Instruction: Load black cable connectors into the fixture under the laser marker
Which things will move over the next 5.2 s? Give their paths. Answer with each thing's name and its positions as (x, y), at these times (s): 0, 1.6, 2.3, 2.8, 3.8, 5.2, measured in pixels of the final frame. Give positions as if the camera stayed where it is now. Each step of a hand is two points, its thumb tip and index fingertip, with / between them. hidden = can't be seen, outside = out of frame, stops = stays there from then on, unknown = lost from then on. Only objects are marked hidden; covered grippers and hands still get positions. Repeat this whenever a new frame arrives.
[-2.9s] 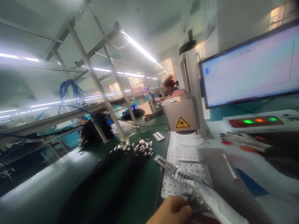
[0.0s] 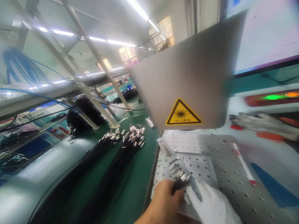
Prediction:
bunch of black cables with metal connectors: (179, 182) (173, 178) (174, 178) (177, 177) (172, 175) (172, 177)
left hand: (182, 194)/(175, 200) (174, 186)/(167, 192) (178, 188)/(173, 193) (180, 186)/(174, 192) (173, 181)/(169, 188) (171, 182)/(165, 184)
right hand: (195, 190)/(190, 180) (195, 183)/(191, 182) (192, 178)/(193, 184) (190, 181)/(190, 187) (189, 177)/(190, 184) (188, 175)/(189, 179)

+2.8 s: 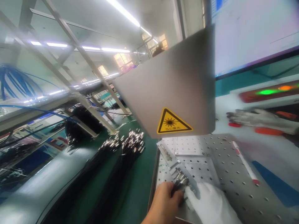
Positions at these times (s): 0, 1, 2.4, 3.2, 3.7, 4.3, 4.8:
bunch of black cables with metal connectors: (179, 183) (174, 181) (174, 183) (178, 186) (174, 186) (171, 190) (174, 189)
left hand: (183, 193)/(178, 199) (175, 188)/(172, 195) (174, 189)/(168, 191) (176, 189)/(172, 194) (169, 185)/(164, 191) (166, 176)/(165, 185) (170, 184)/(164, 190)
right hand: (194, 186)/(194, 192) (193, 182)/(194, 189) (191, 180)/(192, 183) (189, 181)/(193, 190) (189, 177)/(191, 184) stops

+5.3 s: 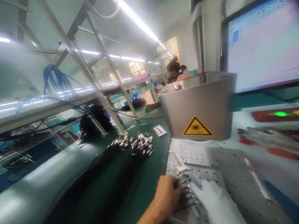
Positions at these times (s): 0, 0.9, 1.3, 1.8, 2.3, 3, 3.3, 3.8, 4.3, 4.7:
left hand: (179, 191)/(174, 193) (174, 185)/(172, 188) (174, 179)/(174, 182) (177, 181)/(176, 184) (181, 185)/(178, 183) (178, 187)/(179, 187) (180, 189)/(181, 187) (170, 182)/(173, 178) (174, 181)/(179, 185) (174, 188)/(181, 187)
right hand: (195, 181)/(199, 189) (192, 181)/(196, 188) (195, 183)/(196, 190) (202, 190)/(193, 188) (195, 183)/(195, 188) (192, 181)/(190, 180) (193, 180)/(190, 179) (199, 191)/(186, 182) (199, 187)/(188, 182) (202, 193)/(188, 183)

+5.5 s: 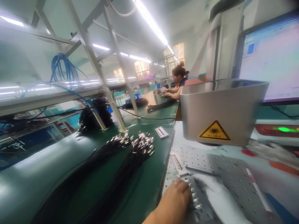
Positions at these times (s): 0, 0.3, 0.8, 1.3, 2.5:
bunch of black cables with metal connectors: (192, 199) (194, 202) (186, 196) (183, 195) (178, 196)
slotted metal fixture cover plate: (178, 163) (178, 163) (178, 163) (180, 160) (187, 183)
left hand: (191, 201)/(191, 193) (191, 207)/(191, 194) (179, 180)/(185, 173) (177, 155)/(177, 152) (172, 187)/(172, 188)
right hand: (206, 187)/(193, 176) (204, 184)/(191, 175) (205, 185)/(191, 173) (205, 183)/(193, 173) (193, 184)/(187, 173)

